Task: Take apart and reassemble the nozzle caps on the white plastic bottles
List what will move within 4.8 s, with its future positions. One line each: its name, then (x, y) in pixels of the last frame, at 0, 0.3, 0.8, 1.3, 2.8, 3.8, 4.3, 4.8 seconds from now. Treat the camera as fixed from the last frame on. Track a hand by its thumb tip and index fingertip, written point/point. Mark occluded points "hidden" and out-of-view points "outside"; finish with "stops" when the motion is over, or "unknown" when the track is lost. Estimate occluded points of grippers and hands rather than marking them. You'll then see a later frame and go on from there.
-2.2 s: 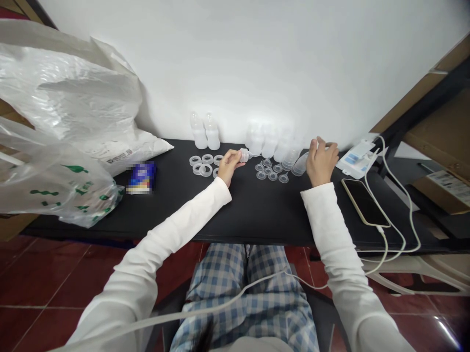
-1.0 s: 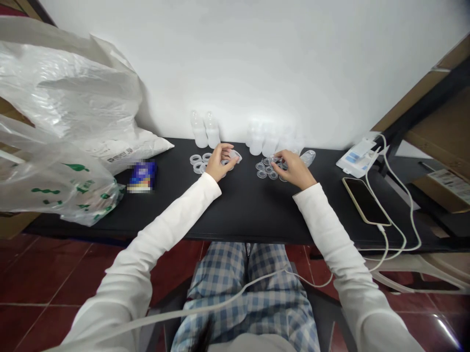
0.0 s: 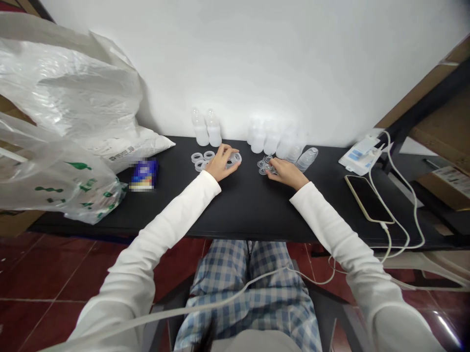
white plastic bottle: (214, 134) (214, 134) (214, 134) (214, 134) (215, 132) (251, 162) (225, 171) (231, 169)
white screw ring: (235, 158) (235, 158) (232, 152) (208, 156) hidden hidden hidden hidden
clear silicone nozzle: (270, 168) (275, 166) (301, 174) (296, 176) stops
clear dome cap: (211, 114) (211, 114) (211, 114) (211, 114) hidden (270, 157) (254, 164) (259, 160)
white screw ring: (212, 121) (212, 121) (212, 121) (212, 121) hidden (262, 159) (245, 167) (251, 161)
left hand: (239, 163)/(238, 152) (239, 163)/(238, 152) (234, 157)/(232, 147) (210, 156)/(213, 153) (217, 130)/(209, 108) (260, 168)/(252, 152) (244, 160)/(241, 172) (250, 156)/(247, 168)
right hand: (266, 171)/(269, 168) (270, 169)/(272, 167) (301, 177)/(299, 172) (297, 162)/(294, 164) (234, 182)/(229, 180) (272, 147)/(269, 160) (249, 175)/(247, 162) (255, 169)/(253, 163)

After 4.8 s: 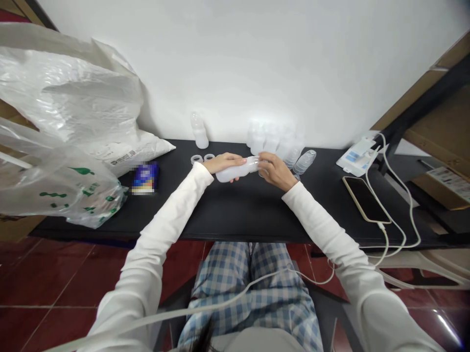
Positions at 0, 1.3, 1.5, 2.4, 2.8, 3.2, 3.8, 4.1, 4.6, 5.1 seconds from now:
white plastic bottle: (232, 172) (235, 166) (232, 172) (236, 158) (238, 162) (238, 159) (242, 165) stops
clear dome cap: (259, 163) (261, 161) (261, 164) (330, 141) (307, 150) (309, 151) (312, 155) stops
white screw ring: (251, 164) (252, 161) (253, 165) (247, 154) (248, 159) (248, 158) (254, 165) (254, 164) (255, 168) (257, 162)
left hand: (250, 159)/(247, 171) (249, 163)/(244, 160) (247, 159)/(245, 172) (243, 164)/(241, 148) (244, 167)/(244, 152) (244, 165)/(243, 150) (250, 173)/(248, 158) (250, 173)/(248, 156) (249, 177)/(248, 160) (253, 173)/(250, 154)
right hand: (255, 172)/(254, 166) (263, 166)/(253, 164) (262, 172)/(256, 173) (322, 135)/(327, 132) (296, 147)/(299, 138) (291, 149)/(295, 137) (251, 170)/(250, 159) (251, 173)/(248, 157) (251, 176)/(250, 161) (260, 168)/(252, 160)

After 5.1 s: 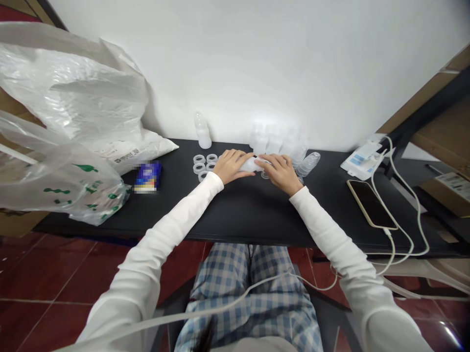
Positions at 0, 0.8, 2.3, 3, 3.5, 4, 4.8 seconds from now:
white plastic bottle: (246, 165) (248, 151) (249, 142) stops
white screw ring: (259, 163) (293, 154) (254, 171) (250, 175) (244, 175) (243, 176) (232, 177)
clear silicone nozzle: hidden hidden (257, 170) (253, 174) (261, 173) (261, 177) (265, 177)
left hand: (255, 174)/(252, 155) (253, 151)/(243, 144) (253, 158)/(251, 168) (249, 162)/(252, 176) (246, 181)/(240, 175) (243, 175)/(240, 174) (232, 173)/(237, 167)
right hand: (263, 169)/(254, 161) (284, 152)/(293, 137) (256, 169)/(258, 171) (261, 175)/(250, 176) (259, 175)/(258, 173) (256, 180)/(257, 176) (262, 180)/(264, 178)

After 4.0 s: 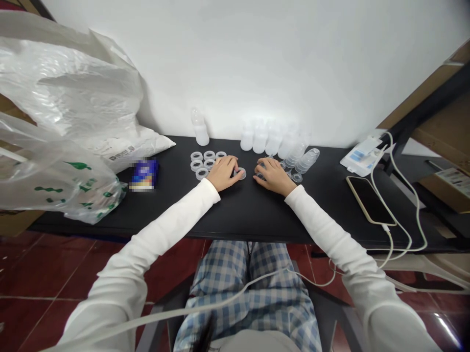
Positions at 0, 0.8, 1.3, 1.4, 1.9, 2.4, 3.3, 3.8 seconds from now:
white plastic bottle: (201, 133) (201, 133) (201, 133) (201, 133) (206, 133) (232, 133) (239, 155) (231, 147)
white screw ring: (241, 173) (230, 174) (223, 175) stops
clear dome cap: (196, 113) (196, 113) (196, 113) (196, 113) (203, 114) (250, 120) (272, 153) (289, 153)
white screw ring: (198, 120) (198, 120) (198, 120) (198, 120) (204, 121) (244, 124) (257, 153) (248, 142)
clear silicone nozzle: hidden hidden hidden hidden hidden hidden (264, 153) (255, 138)
left hand: (242, 172)/(238, 171) (230, 171)/(235, 164) (225, 159)/(227, 155) (215, 147)/(210, 137) (209, 141)/(194, 129) (231, 142)/(225, 125) (233, 139)/(235, 150) (220, 135)/(226, 145)
right hand: (254, 177)/(255, 173) (260, 177)/(263, 175) (258, 177)/(260, 172) (258, 172)/(259, 167) (264, 182)/(261, 188) (270, 169)/(262, 165) (269, 156)/(269, 145) (276, 155)/(281, 142)

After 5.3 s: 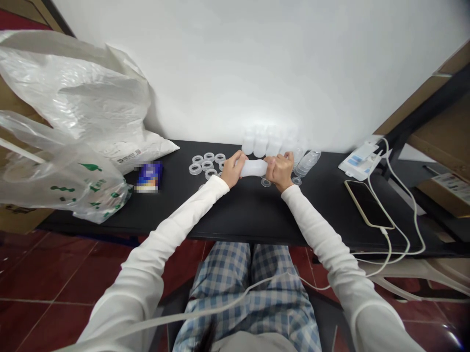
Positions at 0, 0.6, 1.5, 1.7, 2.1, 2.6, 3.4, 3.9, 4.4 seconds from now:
white plastic bottle: (252, 168) (236, 153) (233, 144) (234, 143) stops
white screw ring: (269, 169) (260, 151) (281, 152) (281, 153) (277, 156) (250, 163) (237, 165) (206, 170) (194, 180)
left hand: (246, 154)/(246, 163) (223, 141)/(227, 150) (237, 147)/(229, 144) unknown
right hand: (268, 159)/(263, 163) (257, 164)/(259, 146) (278, 150)/(284, 135) (278, 150)/(284, 134) (268, 155)/(272, 150) (254, 166)/(253, 162) (253, 169)/(249, 172) (252, 171)/(251, 169) (255, 173)/(252, 169)

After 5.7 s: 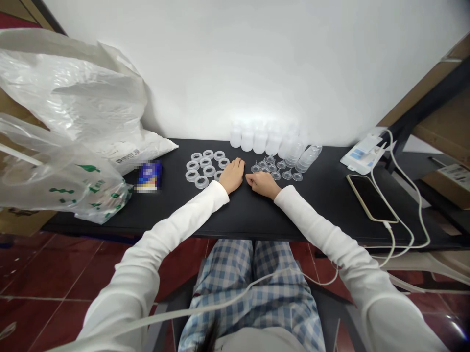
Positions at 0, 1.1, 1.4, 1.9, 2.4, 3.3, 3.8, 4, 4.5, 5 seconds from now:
white screw ring: hidden hidden hidden (243, 169) (245, 160) stops
clear silicone nozzle: hidden hidden hidden (262, 166) (262, 165) (252, 158) (250, 160) stops
left hand: (240, 172)/(244, 167) (243, 169)/(246, 166) (232, 176)/(231, 170) (245, 173)/(247, 165) (241, 153)/(244, 159) (245, 154)/(243, 152) (249, 158)/(244, 157) (249, 158)/(245, 156) (250, 159)/(247, 158) (251, 160)/(247, 160)
right hand: (252, 181)/(250, 187) (254, 181)/(250, 187) (254, 177)/(255, 179) (262, 176)/(260, 175) (266, 171)/(261, 168) (251, 157)/(252, 155) (251, 159)/(251, 159) (252, 159)/(253, 156) (250, 161)/(249, 156) (249, 161)/(250, 160)

